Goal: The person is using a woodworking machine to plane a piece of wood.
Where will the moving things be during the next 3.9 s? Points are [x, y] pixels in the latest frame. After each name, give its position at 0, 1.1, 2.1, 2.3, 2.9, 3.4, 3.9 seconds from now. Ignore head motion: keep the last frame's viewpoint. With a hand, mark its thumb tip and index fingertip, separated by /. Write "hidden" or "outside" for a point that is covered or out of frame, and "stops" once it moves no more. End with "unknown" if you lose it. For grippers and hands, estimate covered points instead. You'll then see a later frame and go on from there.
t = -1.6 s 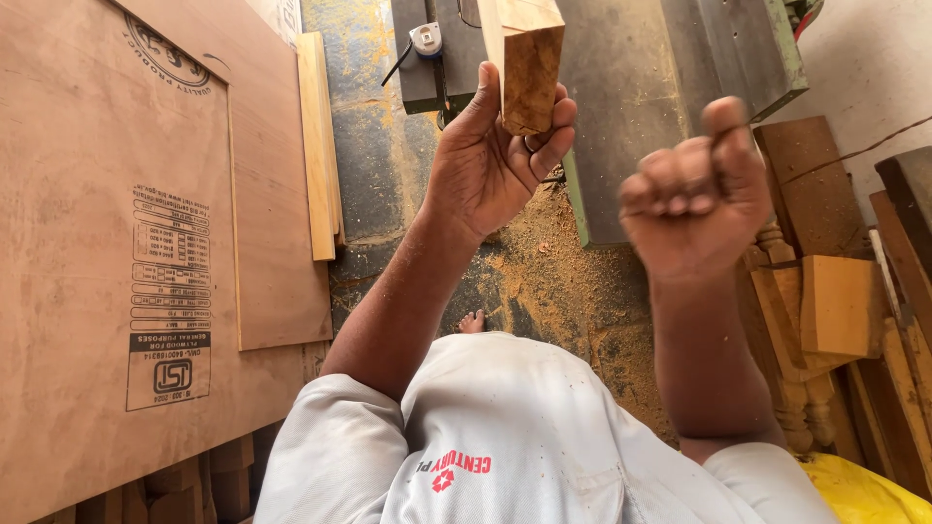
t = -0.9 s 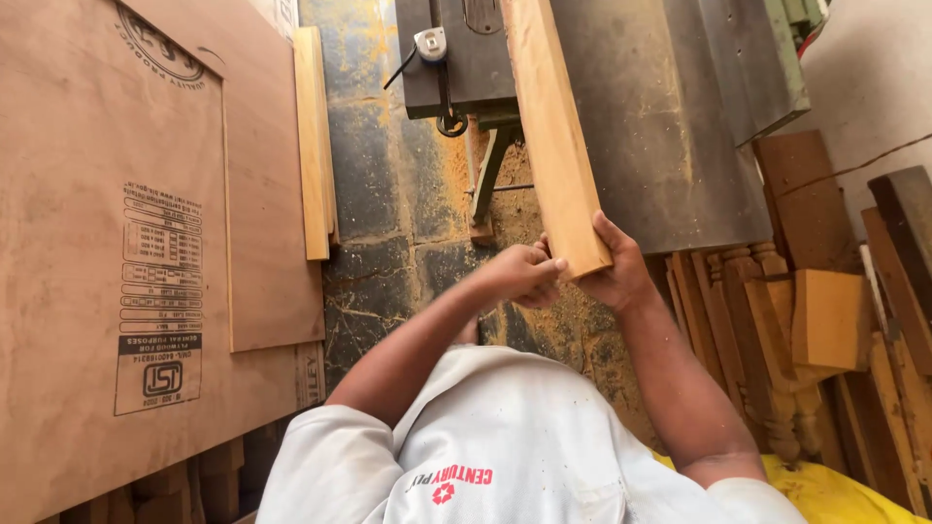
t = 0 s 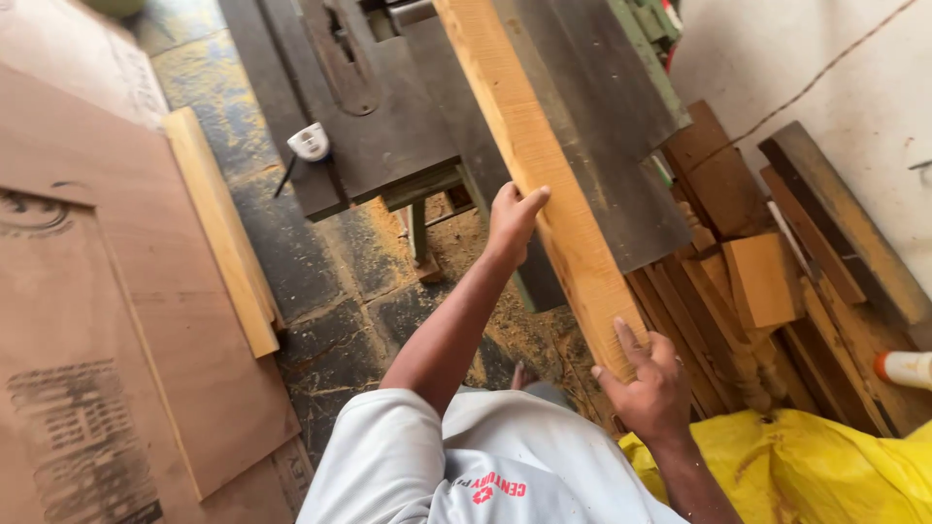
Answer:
long wooden plank: [532, 153] [559, 51] [522, 6] outside outside outside outside
left hand: [545, 190]/[539, 187] [603, 146]/[567, 122] [337, 143]/[305, 127] [338, 137]/[308, 122] [341, 128]/[313, 113] [347, 131]/[319, 119] [325, 121]/[301, 107]
right hand: [596, 372]/[619, 320] [608, 186]/[609, 154] [534, 56]/[533, 25] [521, 22]/outside outside outside [344, 38]/[348, 1]

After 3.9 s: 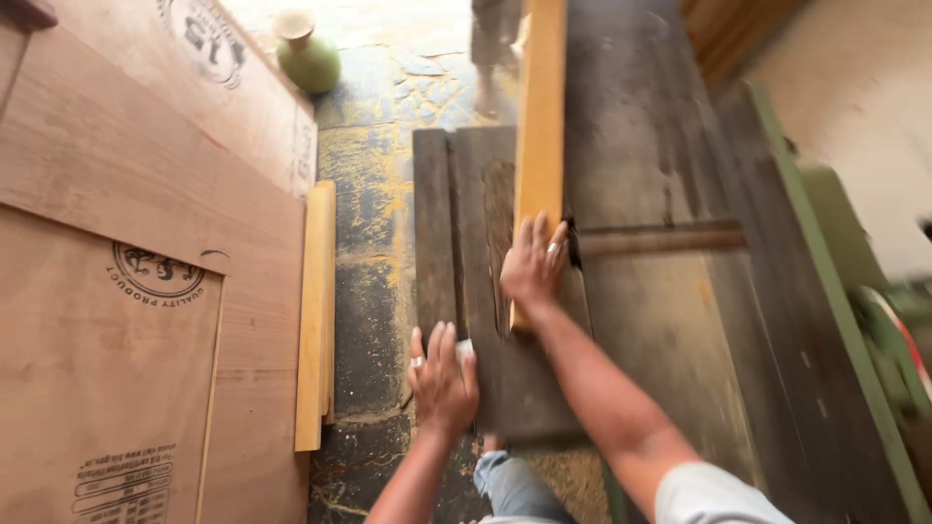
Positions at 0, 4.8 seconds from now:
long wooden plank: [542, 124] outside
left hand: [469, 356]/[448, 329] outside

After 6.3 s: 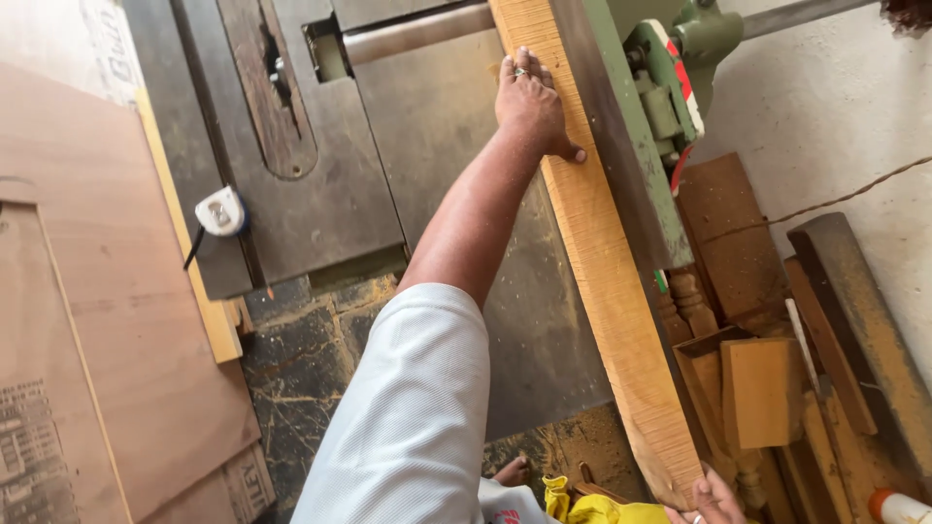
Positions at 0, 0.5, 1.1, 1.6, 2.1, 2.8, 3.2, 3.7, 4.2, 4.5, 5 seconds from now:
long wooden plank: [580, 196] [560, 143] [534, 67] [530, 61] outside outside outside outside outside [238, 2] [312, 205]
white tape measure: [220, 213] [220, 213] [220, 213] [220, 213] [220, 213] [220, 213] [220, 213] [220, 213] [220, 213] [220, 213] [255, 201]
left hand: [582, 169]/[539, 62] [564, 115]/[527, 22] [535, 29]/outside outside [371, 129]/[355, 87] [255, 188]/[202, 155] [263, 184]/[217, 155] [270, 189]/[228, 166] [271, 197]/[234, 177] [248, 182]/[215, 156] [268, 223]/[261, 191]
right hand: [703, 479]/[691, 459] [595, 333]/[605, 296] [562, 229]/[567, 187] [543, 166]/[545, 126] [513, 75]/[516, 39] outside outside outside outside [281, 169]/[282, 118] [384, 316]/[390, 289]

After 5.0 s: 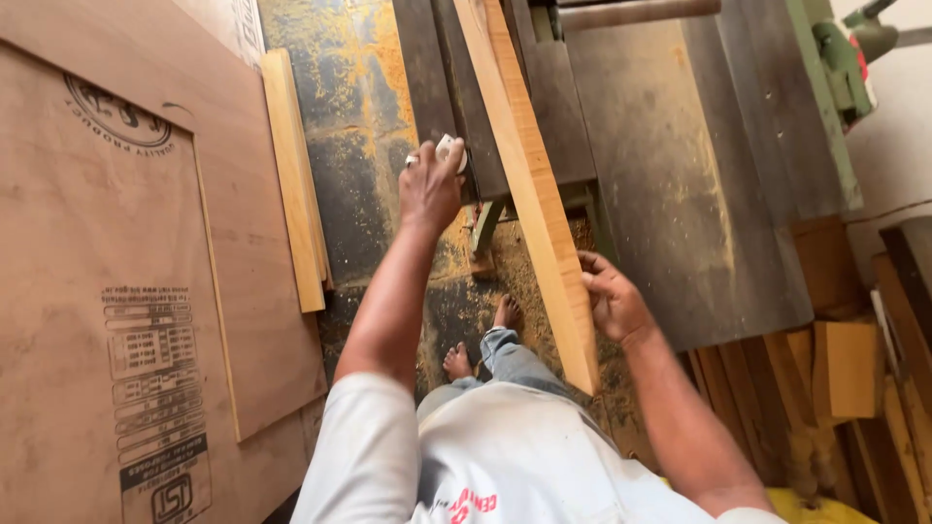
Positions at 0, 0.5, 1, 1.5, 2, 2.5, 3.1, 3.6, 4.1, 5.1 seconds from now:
long wooden plank: [521, 160] [522, 169] [522, 158] [546, 181] [604, 221] [672, 260] [572, 234] [560, 245] [558, 259] [559, 195]
white tape measure: [450, 153] [452, 201] [527, 342] [540, 335] [559, 331] [572, 331] [541, 374] [567, 385] [427, 348] hidden
left hand: [453, 176]/[456, 145] [463, 211]/[452, 186] [541, 313]/[552, 323] [566, 341]/[549, 300] [603, 340]/[584, 268] [646, 328]/[618, 224] [573, 370]/[564, 333] [589, 418]/[573, 322] [442, 349]/[439, 342] [477, 166]/[456, 138]
right hand: [586, 274]/[574, 254] [565, 322]/[569, 288] [540, 359]/[575, 296] [580, 333]/[577, 296] [659, 327]/[619, 280] [723, 325]/[666, 247] [617, 352]/[593, 317] [585, 376]/[578, 352] [586, 319]/[590, 314] [587, 382]/[639, 339]

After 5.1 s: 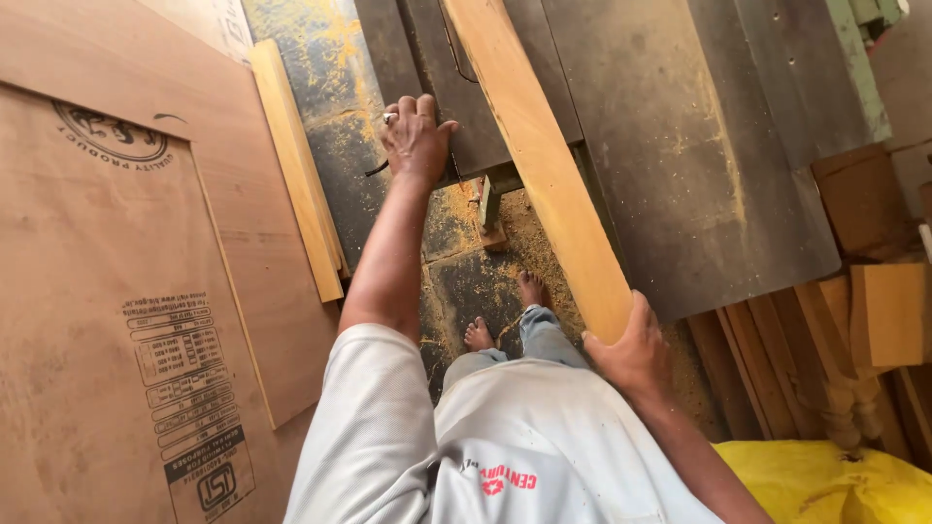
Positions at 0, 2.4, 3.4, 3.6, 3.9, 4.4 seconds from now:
long wooden plank: [539, 146] [831, 279] [775, 170] [742, 156] [736, 121] [744, 42]
left hand: [454, 126]/[428, 99] [847, 274]/[806, 172] [785, 132]/[742, 33] [772, 105]/[732, 6] [753, 66]/outside [742, 12]/outside

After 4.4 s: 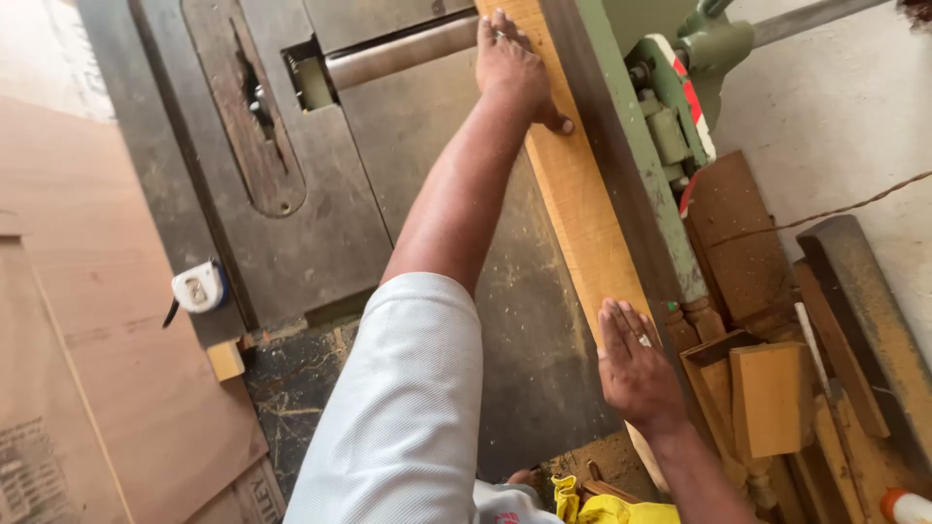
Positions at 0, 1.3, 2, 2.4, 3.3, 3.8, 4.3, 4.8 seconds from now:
long wooden plank: [568, 182] outside outside outside outside [210, 88] [300, 281] [327, 297]
left hand: [568, 142]/[524, 40] [404, 171]/[394, 125] [243, 239]/[198, 214] [255, 240]/[221, 220] [273, 275]/[249, 255] [233, 244]/[212, 226] [364, 421]/[368, 382] [422, 451]/[425, 427]
right hand: [603, 350]/[604, 307] [512, 91]/[519, 39] outside outside outside [274, 256]/[266, 196] [384, 410]/[385, 370] [409, 479]/[435, 417]

